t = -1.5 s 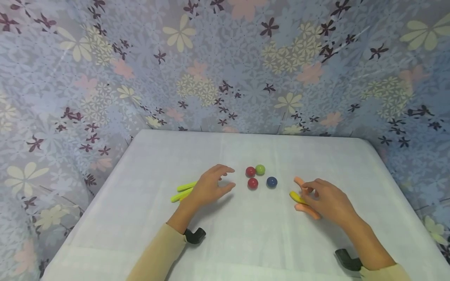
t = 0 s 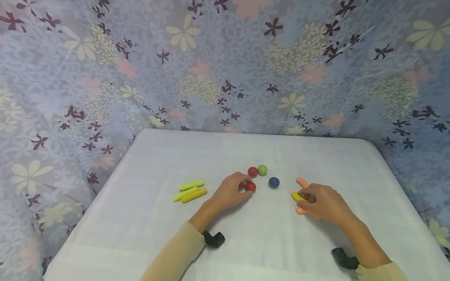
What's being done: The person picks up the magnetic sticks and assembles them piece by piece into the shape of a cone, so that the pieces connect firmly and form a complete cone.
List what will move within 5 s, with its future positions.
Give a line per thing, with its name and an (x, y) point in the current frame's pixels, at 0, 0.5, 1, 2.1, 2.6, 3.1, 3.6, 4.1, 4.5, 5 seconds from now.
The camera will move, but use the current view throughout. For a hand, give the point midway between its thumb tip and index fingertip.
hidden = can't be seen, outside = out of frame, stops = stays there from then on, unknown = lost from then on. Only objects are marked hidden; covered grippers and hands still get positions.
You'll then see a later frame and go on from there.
red magnetic ball: (251, 187) (250, 189) (250, 191) (255, 196) (256, 197) (256, 196) (253, 192) (250, 187) stops
yellow curved magnetic stick: (299, 198) (299, 199) (293, 199) (272, 201) (270, 202) (269, 204) (266, 203) (261, 200) (261, 199) (256, 200)
left hand: (257, 187) (257, 190) (257, 191) (261, 196) (263, 198) (263, 197) (260, 191) (257, 185) stops
right hand: (302, 198) (302, 198) (298, 197) (277, 199) (275, 200) (274, 201) (276, 200) (288, 197) (296, 196) (303, 196)

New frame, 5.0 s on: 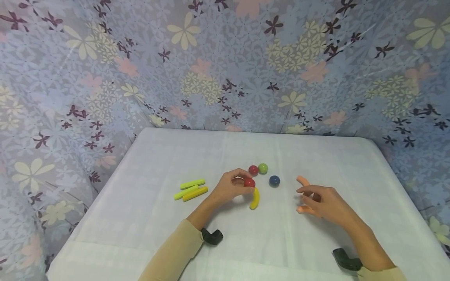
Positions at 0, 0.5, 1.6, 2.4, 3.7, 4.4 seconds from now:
red magnetic ball: (250, 184) (250, 184) (251, 189) (253, 190) (254, 194) (254, 195)
yellow curved magnetic stick: (257, 198) (242, 200) (238, 204) (243, 207) (246, 212) (247, 213)
peach curved magnetic stick: (307, 210) (305, 210) (305, 207) (290, 199) (273, 195) (267, 195)
left hand: (257, 183) (259, 184) (260, 189) (261, 190) (262, 194) (262, 195)
right hand: (303, 194) (304, 203) (304, 204) (290, 199) (274, 195) (270, 195)

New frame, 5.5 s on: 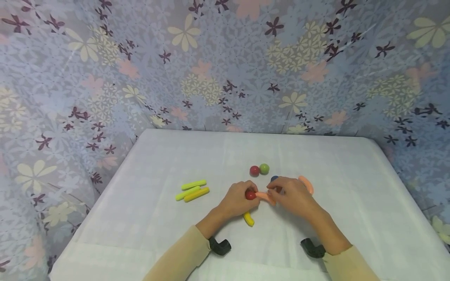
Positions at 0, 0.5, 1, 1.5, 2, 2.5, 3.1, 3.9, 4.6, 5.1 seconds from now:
red magnetic ball: (250, 195) (248, 193) (245, 190) (244, 188) (244, 190) (243, 191) (243, 190) (243, 191) (242, 197) (241, 195)
peach curved magnetic stick: (265, 197) (264, 190) (261, 186) (258, 184) (258, 184) (254, 187) stops
blue magnetic ball: (275, 179) (275, 181) (277, 185) (275, 187) (272, 190) (269, 191) stops
green magnetic ball: (264, 169) (264, 169) (264, 169) (264, 169) (264, 169) (264, 169) (264, 169) (268, 173) (277, 179) (279, 181)
left hand: (263, 195) (262, 191) (259, 188) (257, 187) (256, 187) (257, 187) (257, 186) (258, 185) (262, 198) (253, 209)
right hand: (273, 190) (281, 181) (280, 184) (278, 188) (276, 190) (273, 191) (274, 174) (273, 173) (283, 178) (284, 180)

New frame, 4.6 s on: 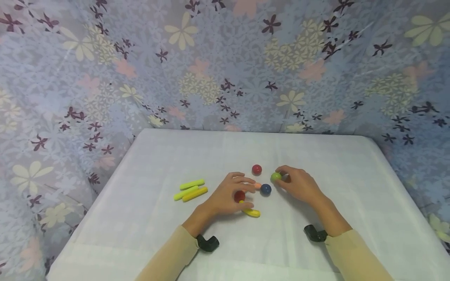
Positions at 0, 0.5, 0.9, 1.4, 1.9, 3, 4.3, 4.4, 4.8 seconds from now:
peach curved magnetic stick: (304, 182) (304, 182) (304, 182) (304, 182) (304, 182) (304, 182) (304, 185) (303, 186) (293, 193)
green magnetic ball: (276, 178) (277, 180) (277, 181) (274, 191) (270, 203) (264, 211) stops
left hand: (260, 197) (252, 209) (252, 209) (251, 209) (251, 208) (253, 209) (252, 204) stops
right hand: (281, 177) (282, 179) (282, 181) (280, 191) (275, 203) (269, 211) (307, 183) (305, 184) (295, 190)

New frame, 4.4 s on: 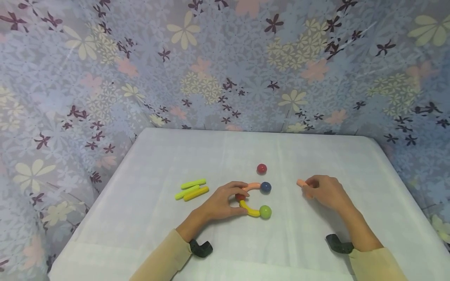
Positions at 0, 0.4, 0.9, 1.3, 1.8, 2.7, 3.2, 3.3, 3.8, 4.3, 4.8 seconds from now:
peach curved magnetic stick: (304, 186) (295, 193) (289, 193) (284, 194) (279, 197) (276, 199) stops
left hand: (254, 203) (254, 204) (254, 203) (254, 203) (254, 203) (254, 203) (254, 204) (254, 203) (245, 188) (212, 174) (200, 179)
right hand: (307, 184) (297, 190) (290, 189) (286, 192) (280, 192) (277, 194) stops

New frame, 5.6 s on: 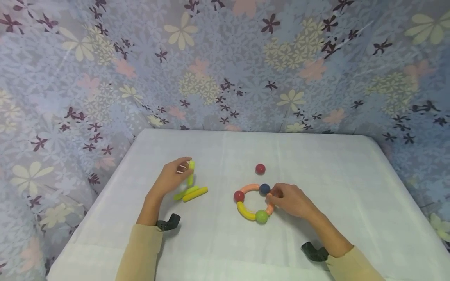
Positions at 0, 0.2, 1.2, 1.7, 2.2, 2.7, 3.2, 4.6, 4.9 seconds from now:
red magnetic ball: (239, 197) (238, 196) (234, 193) (234, 194) (234, 194) (237, 192) (241, 186) (245, 182) (246, 182)
yellow curved magnetic stick: (245, 212) (241, 214) (235, 211) (234, 211) (234, 211) (235, 209) (235, 201) (237, 192) (235, 196)
peach curved magnetic stick: (271, 204) (269, 209) (263, 212) (262, 212) (263, 212) (263, 214) (262, 211) (256, 211) (256, 210)
blue magnetic ball: (264, 190) (264, 193) (262, 195) (262, 195) (262, 195) (265, 197) stops
green magnetic ball: (262, 217) (257, 220) (248, 219) (248, 219) (248, 219) (247, 219) (245, 213) (240, 206) (240, 207)
lime straight magnetic stick: (191, 173) (203, 165) (230, 176) (232, 180) (234, 181) (238, 180) (242, 175) (248, 170) (248, 170)
yellow straight magnetic stick: (195, 194) (195, 194) (195, 194) (195, 194) (195, 194) (195, 194) (194, 195) (233, 190) (237, 192)
left hand: (199, 166) (209, 161) (237, 172) (240, 177) (242, 180) (229, 176) (213, 183) (239, 183) (244, 187)
right hand: (273, 197) (274, 200) (271, 206) (264, 194) (267, 196) (269, 198) stops

